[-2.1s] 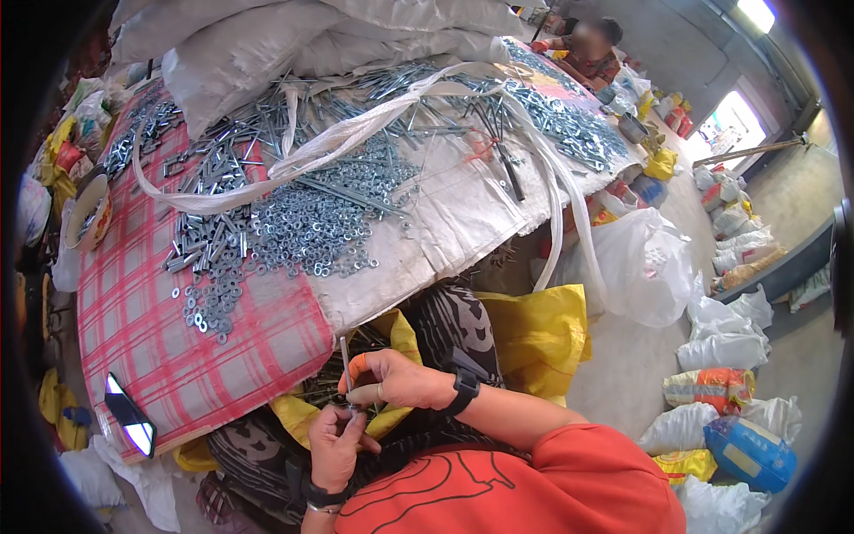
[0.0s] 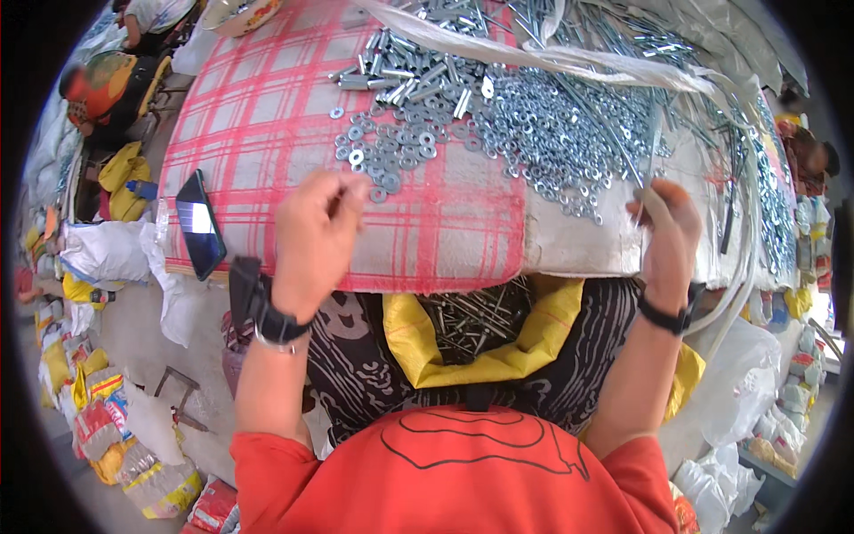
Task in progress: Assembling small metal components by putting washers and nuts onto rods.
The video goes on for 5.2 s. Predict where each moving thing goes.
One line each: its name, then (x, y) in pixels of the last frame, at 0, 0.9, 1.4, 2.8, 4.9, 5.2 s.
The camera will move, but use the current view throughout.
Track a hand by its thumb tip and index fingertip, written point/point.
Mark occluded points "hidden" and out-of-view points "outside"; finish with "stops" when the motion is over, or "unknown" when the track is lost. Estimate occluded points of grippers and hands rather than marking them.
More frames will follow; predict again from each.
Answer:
long steel bolt: (634, 171) (561, 204) (557, 207) (467, 324) (484, 298) (499, 313)
bunch of short metal sleeves: hidden hidden hidden (394, 318) (450, 335) (462, 338)
flat steel washer: hidden hidden hidden hidden (509, 275) (481, 317)
left hand: (359, 186)/(360, 184) (340, 84)/(330, 81) (369, 97)/(373, 80) (428, 326)/(436, 293) (465, 329)/(476, 306) (463, 332)/(481, 306)
right hand: (647, 190)/(644, 182) (579, 257)/(577, 225) (577, 254)/(574, 221) (497, 349)/(481, 323) (519, 289)/(517, 265) (531, 301)/(522, 294)

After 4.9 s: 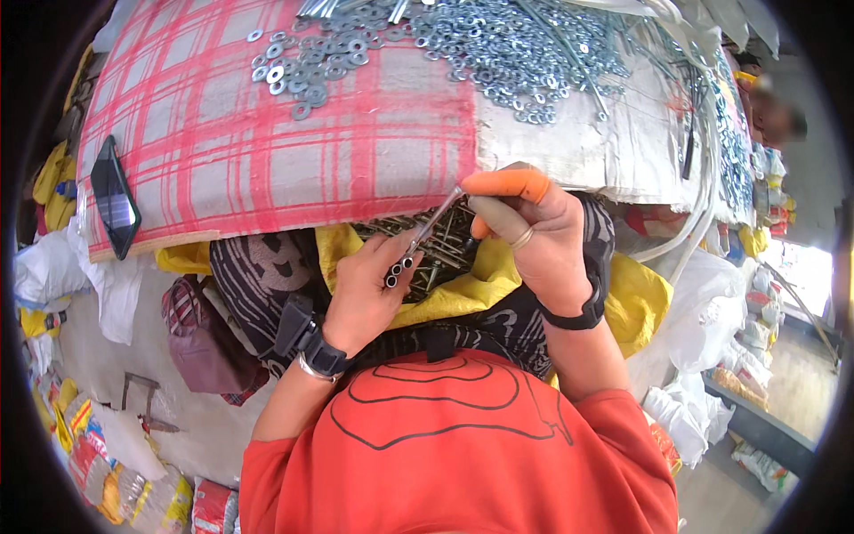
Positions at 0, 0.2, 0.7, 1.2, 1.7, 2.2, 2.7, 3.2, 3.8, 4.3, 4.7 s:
long steel bolt: (432, 222) (451, 238) (434, 226) (463, 245) (443, 246) (449, 233) hidden hidden hidden hidden hidden
long steel bolt: hidden hidden hidden hidden hidden hidden hidden (622, 131) (475, 302) (487, 295) (471, 295)
bunch of short metal sleeves: (398, 271) (412, 272) (404, 268) (410, 281) (408, 276) (416, 278) (393, 259) (381, 257) (381, 265) (366, 263) (384, 268)
flat steel washer: (460, 191) (430, 247) (424, 245) (441, 265) (433, 251) (442, 244) hidden hidden hidden hidden hidden
small steel nut: hidden hidden hidden (495, 212) (443, 240) (447, 236) hidden hidden hidden hidden hidden
left hand: (414, 262)/(423, 234) (412, 266)/(429, 234) (430, 261)/(439, 243) (433, 279)/(441, 263) (437, 284)/(425, 268) (431, 258)/(420, 260) (406, 253)/(408, 240) (412, 260)/(424, 224) (363, 226)/(421, 229) (350, 226)/(405, 217) (366, 227)/(420, 226)
right hand: (473, 206)/(469, 178) (488, 219)/(476, 213) (601, 115)/(610, 116) (500, 224)/(508, 196) (471, 274)/(440, 209) (544, 232)/(452, 187) (596, 82)/(592, 65) (609, 139)/(607, 120) (460, 306)/(466, 297) (484, 314)/(493, 295) (461, 303)/(467, 288)

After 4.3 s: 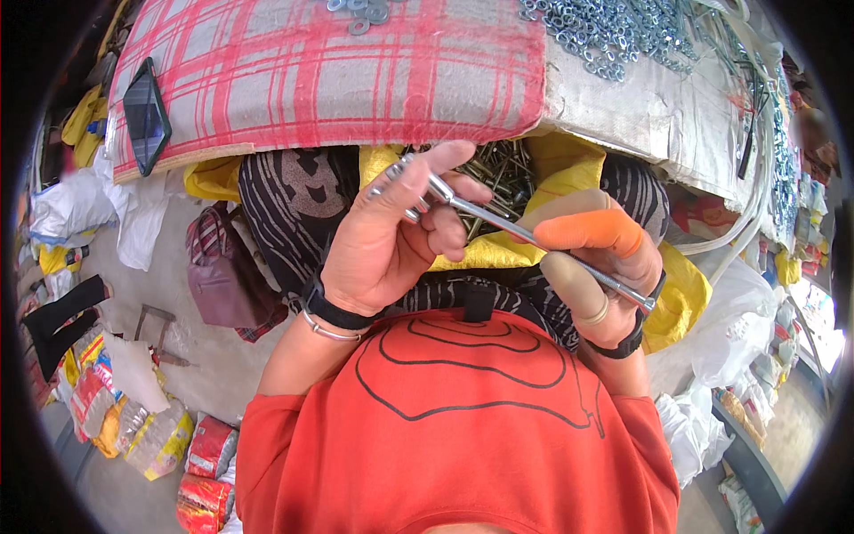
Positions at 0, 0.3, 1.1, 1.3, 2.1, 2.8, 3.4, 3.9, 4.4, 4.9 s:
long steel bolt: (540, 243) (522, 242) (415, 155) (436, 146) (453, 135) (514, 158) (524, 164) (514, 162) (481, 173) (483, 171)
bunch of short metal sleeves: (411, 194) (430, 201) (428, 204) (428, 200) (438, 184) (484, 190) (495, 203) (486, 202) (458, 212) (458, 212)
flat steel washer: hidden hidden hidden hidden (464, 23) (496, 172) (512, 187) (504, 184) (473, 195) (473, 195)
left hand: (399, 149)/(459, 151) (416, 154)/(474, 163) (464, 199)/(488, 199) (462, 193)/(468, 157) (469, 184)/(482, 163) (486, 199)/(494, 166) (511, 209)/(523, 185) (504, 207)/(513, 180) (485, 215)/(492, 191) (484, 214)/(492, 190)
right hand: (535, 263)/(549, 242) (510, 250)/(522, 230) (575, 90)/(587, 71) (596, 73)/(606, 68) (477, 28)/(474, 12) (553, 131)/(545, 115) (659, 93)/(647, 55) (656, 87)/(642, 47) (644, 82)/(628, 49) (629, 73)/(635, 63)

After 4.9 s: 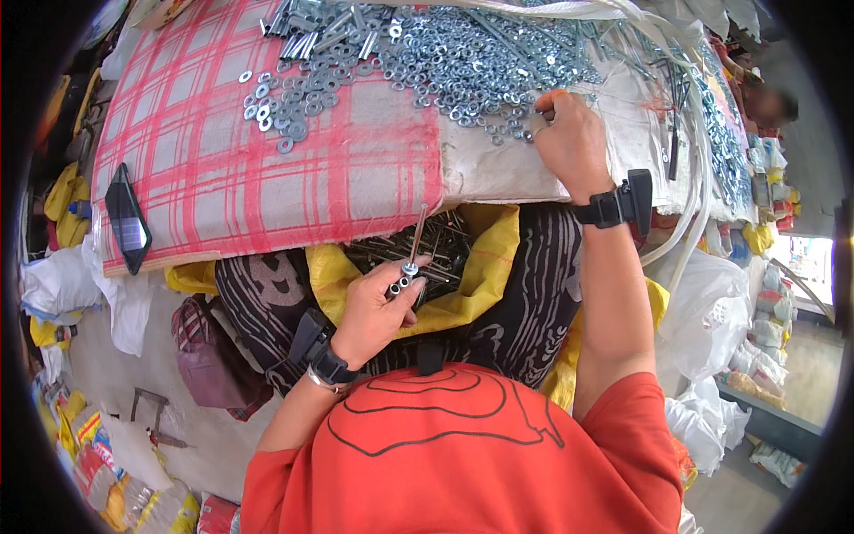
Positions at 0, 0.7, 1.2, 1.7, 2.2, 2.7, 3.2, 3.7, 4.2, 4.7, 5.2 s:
long steel bolt: (415, 246) (436, 262) (429, 268) (444, 254) hidden hidden hidden hidden hidden hidden hidden
long steel bolt: hidden hidden hidden hidden hidden (540, 54) (513, 161) (411, 282) (375, 274) (368, 250) (373, 239)
bunch of short metal sleeves: (399, 286) (398, 292) (396, 297) (399, 310) (388, 284) (371, 279) (374, 286) (366, 293) (378, 302) (363, 288) (368, 279)
flat steel washer: (410, 268) (414, 275) (422, 278) (421, 287) hidden hidden hidden hidden hidden hidden hidden
small steel nut: hidden (464, 245) (429, 266) (428, 276) hidden hidden hidden hidden hidden hidden hidden
left hand: (421, 284)/(426, 261) (407, 286)/(413, 258) (418, 294)/(411, 293) (407, 288)/(394, 291) (400, 283)/(400, 266) (391, 282)/(404, 259) (396, 285)/(406, 249) (368, 278)/(381, 242) (406, 291)/(428, 290) (390, 271)/(405, 262) (391, 268)/(406, 257)
right hand: (538, 118)/(542, 106) (479, 250)/(466, 231) (440, 285)/(412, 237) (480, 251)/(400, 242) (541, 83)/(537, 70) (554, 70)/(558, 65) (508, 169)/(516, 147) (448, 297)/(428, 273) (402, 307)/(389, 223) (501, 135)/(513, 129) (356, 99)/(347, 91)

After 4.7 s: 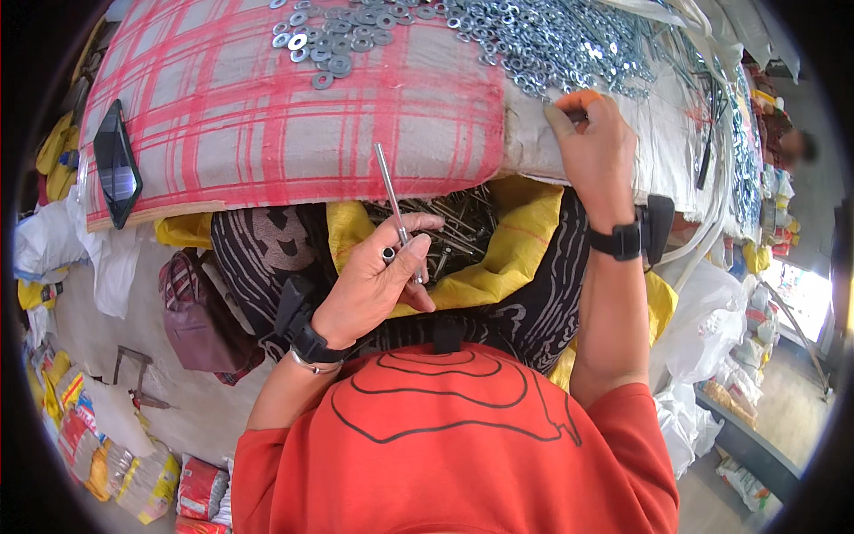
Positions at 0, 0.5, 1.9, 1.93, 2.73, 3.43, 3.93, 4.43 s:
long steel bolt: (398, 214) (400, 201) (448, 217) (451, 219) (491, 236) (438, 186) hidden hidden
bunch of short metal sleeves: (388, 255) (391, 245) (419, 256) (419, 256) (442, 277) (409, 233) (411, 249) (418, 234)
flat steel washer: hidden hidden (434, 237) (434, 239) (428, 226) (423, 215) hidden hidden
small steel nut: hidden hidden (577, 120) (569, 129) (493, 169) (429, 207) hidden hidden
left hand: (423, 240)/(436, 231) (420, 235)/(434, 224) (446, 251)/(452, 233) (445, 251)/(452, 232) (461, 279)/(456, 270) (416, 235)/(409, 230) (437, 253)/(439, 243) (431, 255)/(448, 215)
right hand: (553, 112)/(564, 108) (406, 44)/(397, 34) (570, 133)/(581, 102) (565, 141)/(576, 109) (458, 264)/(437, 205) (519, 223)/(502, 201) (579, 25)/(580, 20) (665, 126)/(654, 92)

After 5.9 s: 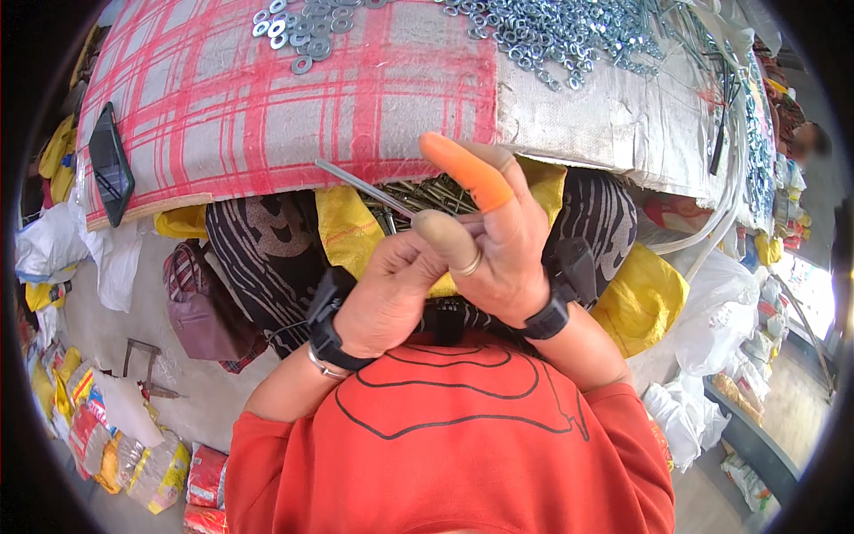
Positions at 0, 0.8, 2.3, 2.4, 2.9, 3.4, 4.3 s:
long steel bolt: (394, 203) (400, 174) (464, 200) (469, 196) (473, 197) (432, 203) (451, 212)
flat steel washer: hidden hidden (443, 214) (441, 213) (445, 212) (423, 221) (416, 225)
left hand: (439, 246)/(485, 235) (421, 216)/(431, 185) (435, 232)/(449, 202) (432, 228)/(449, 197) (431, 227)/(449, 196) (431, 239)/(442, 217) (408, 241)/(422, 218)
right hand: (440, 200)/(455, 137) (405, 20)/(403, 5) (513, 174)/(506, 165) (518, 175)/(509, 164) (525, 172)/(515, 160) (633, 89)/(632, 63) (502, 210)/(499, 186)

